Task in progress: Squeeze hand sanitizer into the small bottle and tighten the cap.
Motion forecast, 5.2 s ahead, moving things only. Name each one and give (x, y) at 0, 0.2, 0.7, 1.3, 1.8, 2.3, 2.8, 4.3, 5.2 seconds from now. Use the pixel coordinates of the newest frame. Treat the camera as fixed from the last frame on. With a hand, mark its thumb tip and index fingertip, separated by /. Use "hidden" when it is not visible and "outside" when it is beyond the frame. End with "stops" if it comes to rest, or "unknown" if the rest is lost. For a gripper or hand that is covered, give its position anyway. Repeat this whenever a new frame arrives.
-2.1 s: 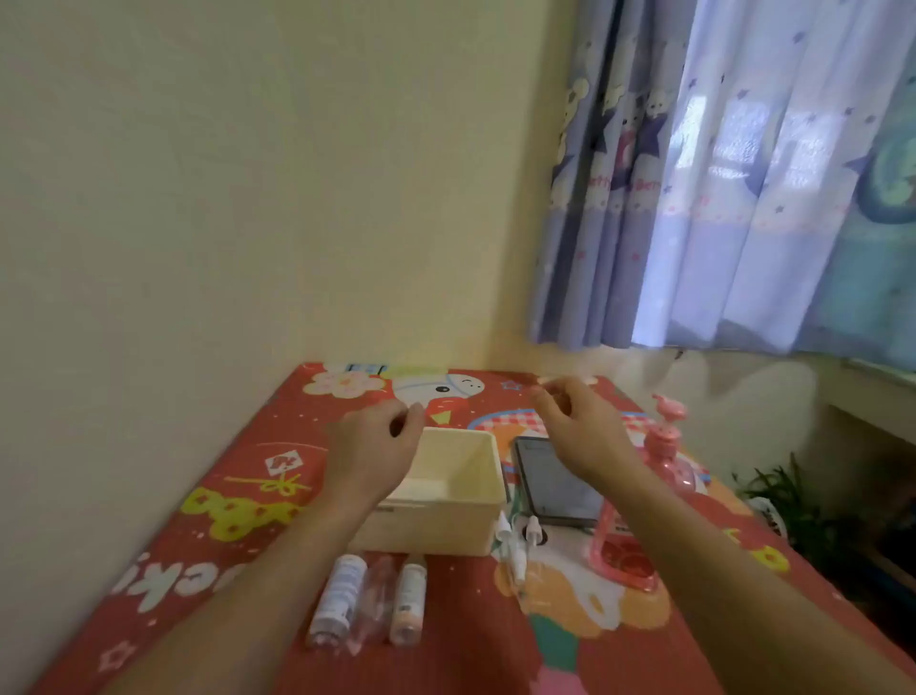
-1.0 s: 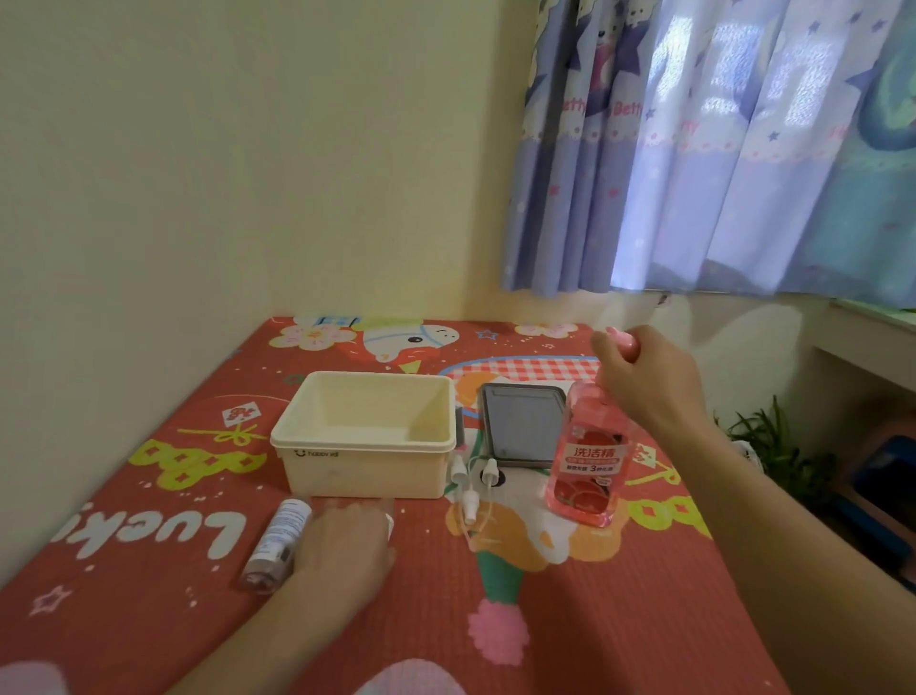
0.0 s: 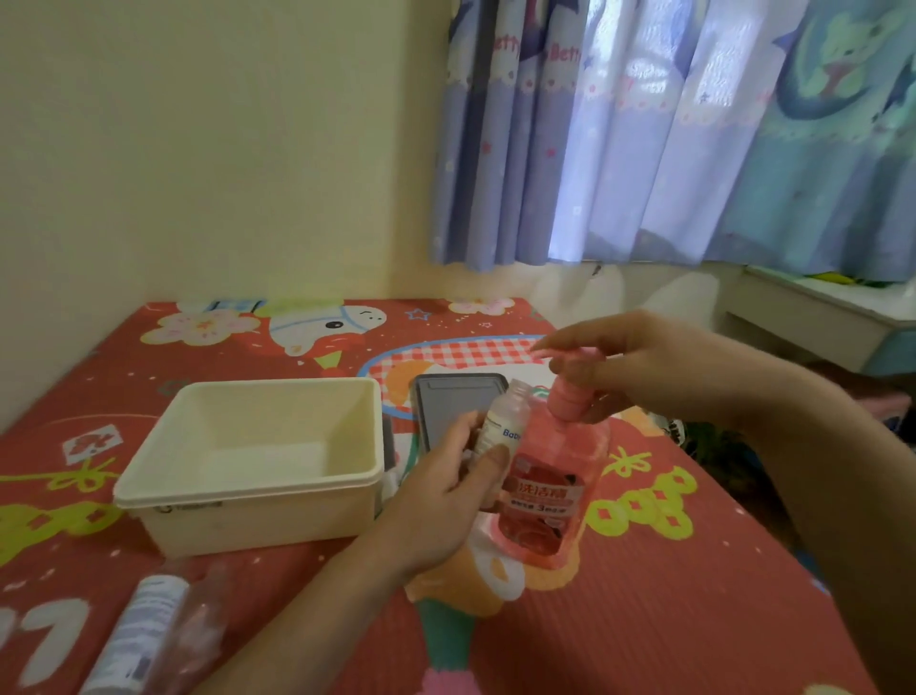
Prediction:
small bottle with Baby label: (501, 433) (509, 441) (509, 420) (487, 422) (502, 417) (510, 403) (505, 404) (510, 409) (514, 407)
left hand: (505, 442)/(510, 416) (510, 452)/(519, 423) (509, 430)/(519, 394) (516, 420)/(516, 416) (538, 423)/(522, 407) (545, 404)/(524, 406) (543, 416)/(517, 398) (546, 413)/(522, 395) (550, 412)/(527, 389)
right hand: (564, 369)/(536, 353) (571, 379)/(531, 363) (555, 359)/(535, 377) (521, 336)/(536, 375) (514, 321)/(534, 372) (514, 310)/(536, 363) (514, 308)/(534, 361) (509, 295)/(536, 365) (516, 282)/(534, 371)

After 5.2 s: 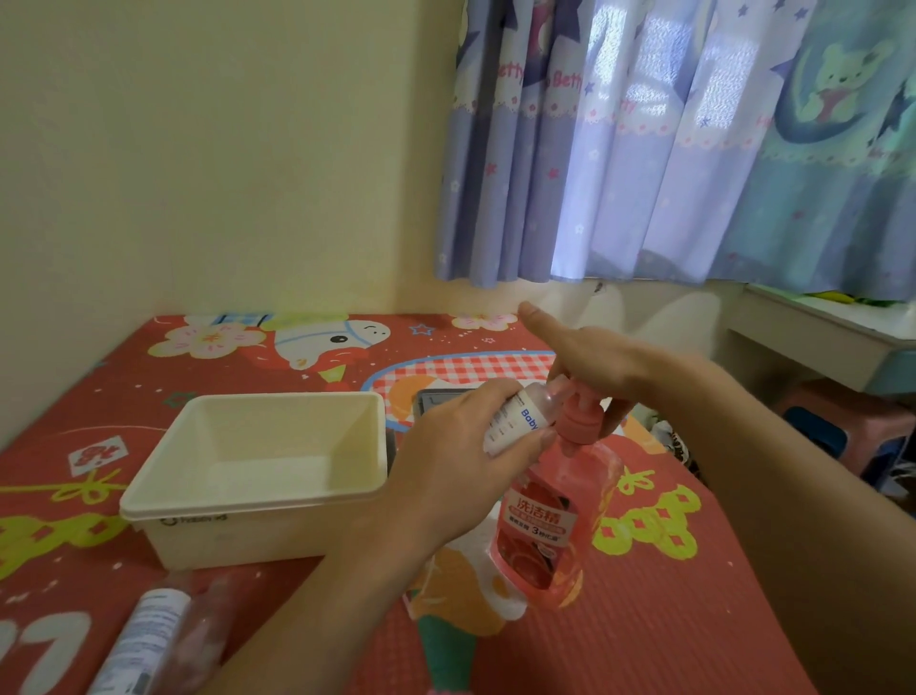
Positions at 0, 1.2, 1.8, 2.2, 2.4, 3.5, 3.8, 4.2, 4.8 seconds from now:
right hand: (518, 299)/(537, 386) (520, 305)/(539, 379) (514, 303)/(536, 384) (518, 308)/(537, 384) (524, 331)/(542, 372) (514, 303)/(536, 373) stops

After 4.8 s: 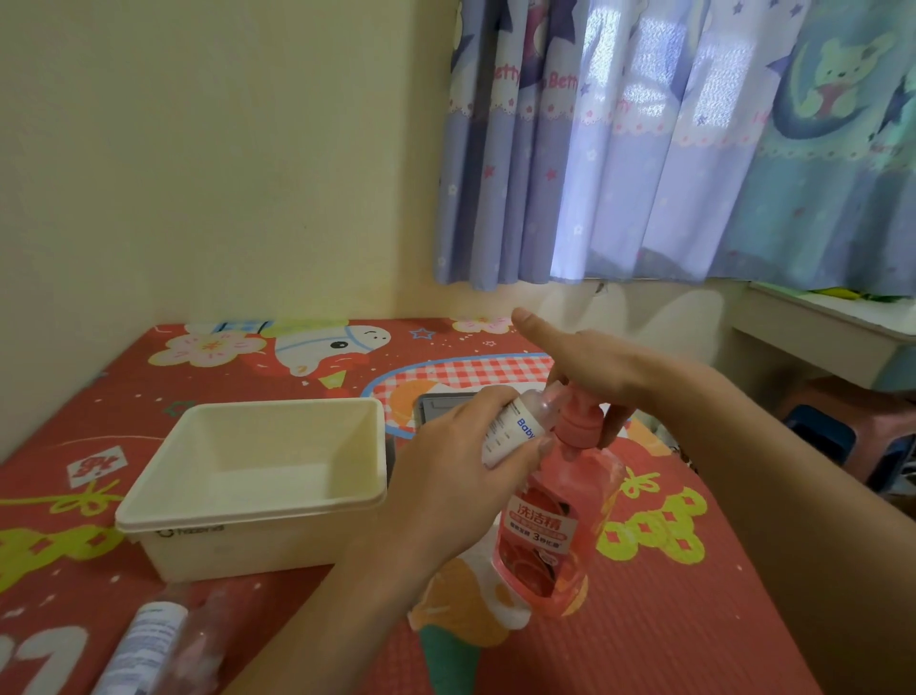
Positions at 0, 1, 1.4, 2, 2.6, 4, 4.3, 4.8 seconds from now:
left hand: (550, 436)/(528, 400) (551, 435)/(527, 400) (552, 436)/(531, 404) (550, 442)/(527, 413) (549, 443)/(530, 410) (553, 446)/(533, 415) stops

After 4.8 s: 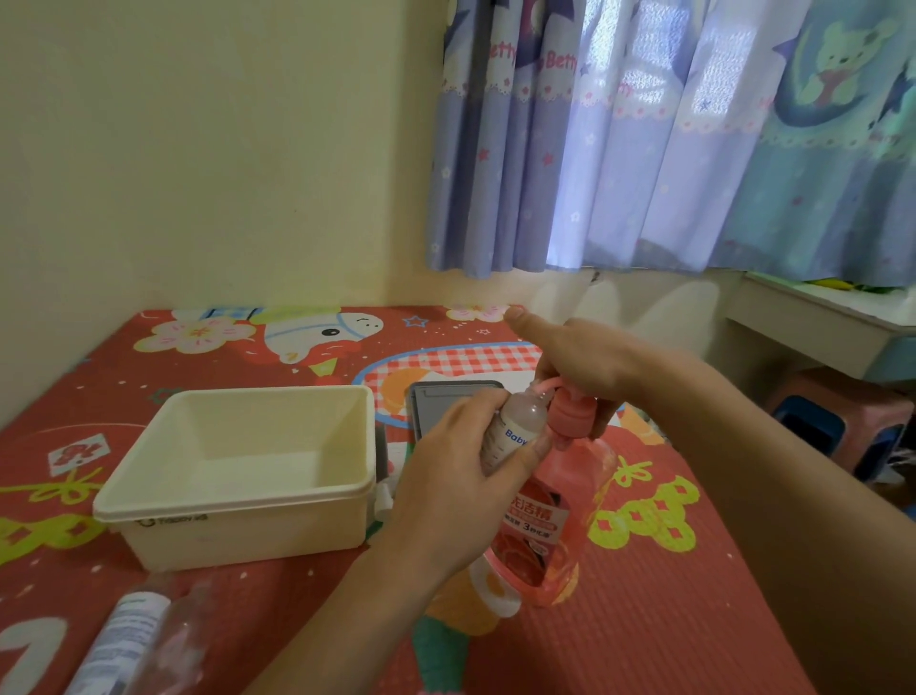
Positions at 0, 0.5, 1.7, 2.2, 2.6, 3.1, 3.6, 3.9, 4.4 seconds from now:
small bottle with Baby label: (514, 433) (515, 429) (375, 447) (300, 464) (291, 453) (301, 398) (294, 406) (300, 408) (308, 406)
pink pump bottle: (552, 507) (553, 506) (544, 490) stops
white spray cap with tube: hidden hidden (410, 506) (410, 506) (415, 502) (419, 467) (297, 182) (274, 194) (259, 201)
left hand: (547, 429)/(528, 403) (552, 424)/(531, 399) (403, 444)/(398, 417) (331, 466)/(311, 436) (321, 451)/(295, 417) (328, 396)/(306, 369) (316, 404)/(307, 379) (322, 411)/(313, 382) (325, 415)/(320, 388)
right hand: (503, 302)/(532, 371) (526, 283)/(532, 371) (525, 385)/(521, 331) (423, 409)/(427, 431) (418, 481)/(432, 491) (417, 470)/(431, 466) (366, 179)/(357, 171) (329, 190)/(337, 178) (322, 200)/(327, 184)

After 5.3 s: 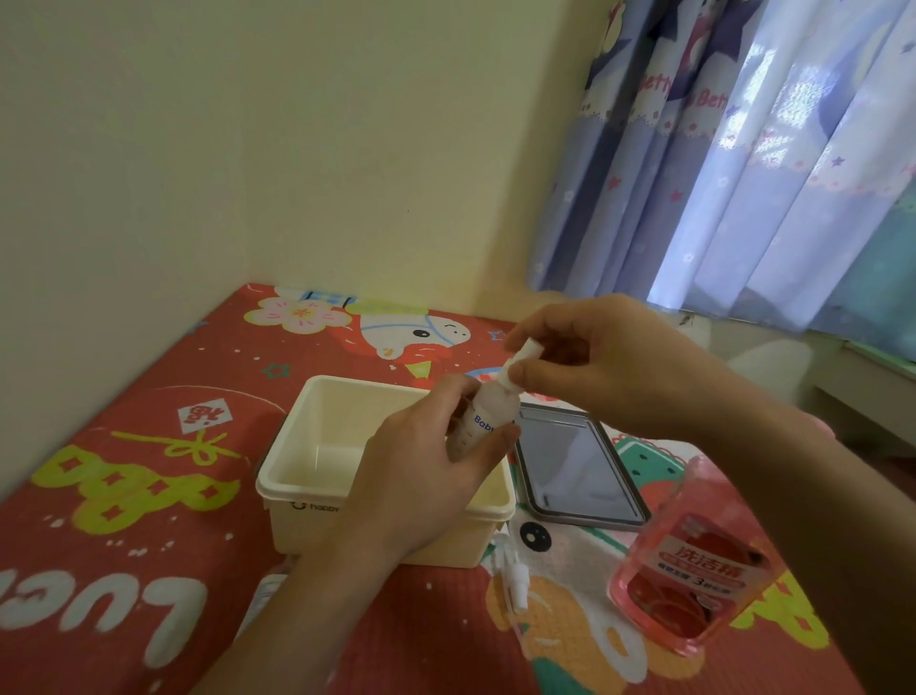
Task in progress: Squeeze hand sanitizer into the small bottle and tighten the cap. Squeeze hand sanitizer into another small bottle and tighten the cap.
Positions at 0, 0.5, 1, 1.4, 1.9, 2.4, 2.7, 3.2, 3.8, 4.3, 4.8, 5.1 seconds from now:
small bottle with Baby label: (485, 417) (490, 417) (495, 420) (490, 404) (477, 406) (469, 401) (480, 469) (455, 572) stops
small clear bottle: (332, 664) (332, 664) (332, 664) (332, 664) (332, 664) (332, 664) (332, 664) (332, 664) hidden hidden (511, 540) (636, 527)
white spray cap with tube: (521, 364) (529, 367) (538, 361) (532, 342) (520, 358) (508, 347) (519, 409) (476, 517) (469, 520) stops
left hand: (519, 425)/(489, 399) (523, 426)/(498, 389) (527, 429)/(498, 391) (521, 416)/(493, 379) (509, 414)/(481, 378) (500, 405)/(466, 376) (481, 428)/(453, 410) (369, 557)/(343, 568) (412, 614)/(373, 580) (433, 632)/(387, 599) (531, 525)/(493, 468) (645, 510)/(614, 456)
right hand: (508, 364)/(503, 351) (497, 374)/(510, 366) (483, 358)/(536, 389) (483, 343)/(541, 385) (487, 369)/(496, 365) (472, 350)/(498, 365) (484, 413)/(508, 424) (450, 521)/(467, 523) (439, 529)/(452, 507) (462, 507)/(473, 477) (580, 451)/(558, 443) (771, 344)/(745, 322)

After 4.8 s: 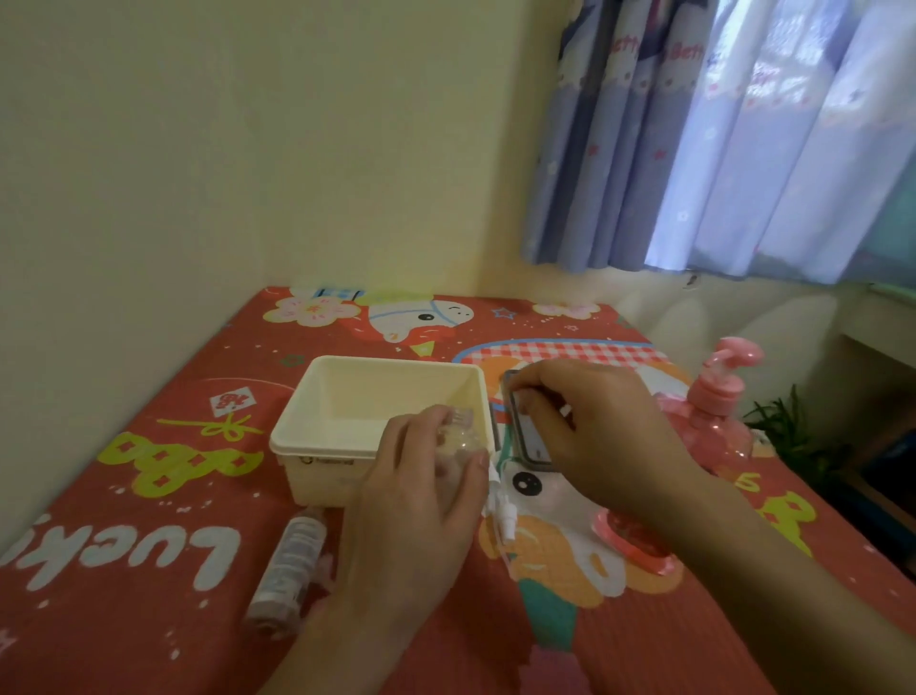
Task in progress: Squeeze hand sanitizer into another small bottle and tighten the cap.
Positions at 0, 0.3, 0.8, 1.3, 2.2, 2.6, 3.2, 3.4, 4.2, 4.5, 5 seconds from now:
small clear bottle: (455, 451) (552, 432) (621, 413) (620, 387) (623, 385) (622, 385) (624, 388) (625, 382) (629, 383) (620, 390) (621, 385)
pink pump bottle: (690, 456) (690, 456) (675, 478) (654, 479) (656, 489) stops
left hand: (480, 446)/(453, 406) (574, 426)/(557, 388) (642, 415)/(646, 378) (649, 390)/(638, 347) (659, 394)/(644, 346) (655, 395)/(640, 344) (657, 398)/(643, 352) (654, 394)/(639, 343) (660, 399)/(644, 348) (659, 403)/(637, 355) (658, 403)/(637, 351)
right hand: (528, 387)/(511, 383) (673, 273)/(651, 257) (699, 334)/(694, 357) (652, 330)/(651, 352) (657, 333)/(656, 358) (634, 321)/(644, 370) (622, 311)/(643, 382) (618, 296)/(642, 378) (621, 288)/(642, 379) stops

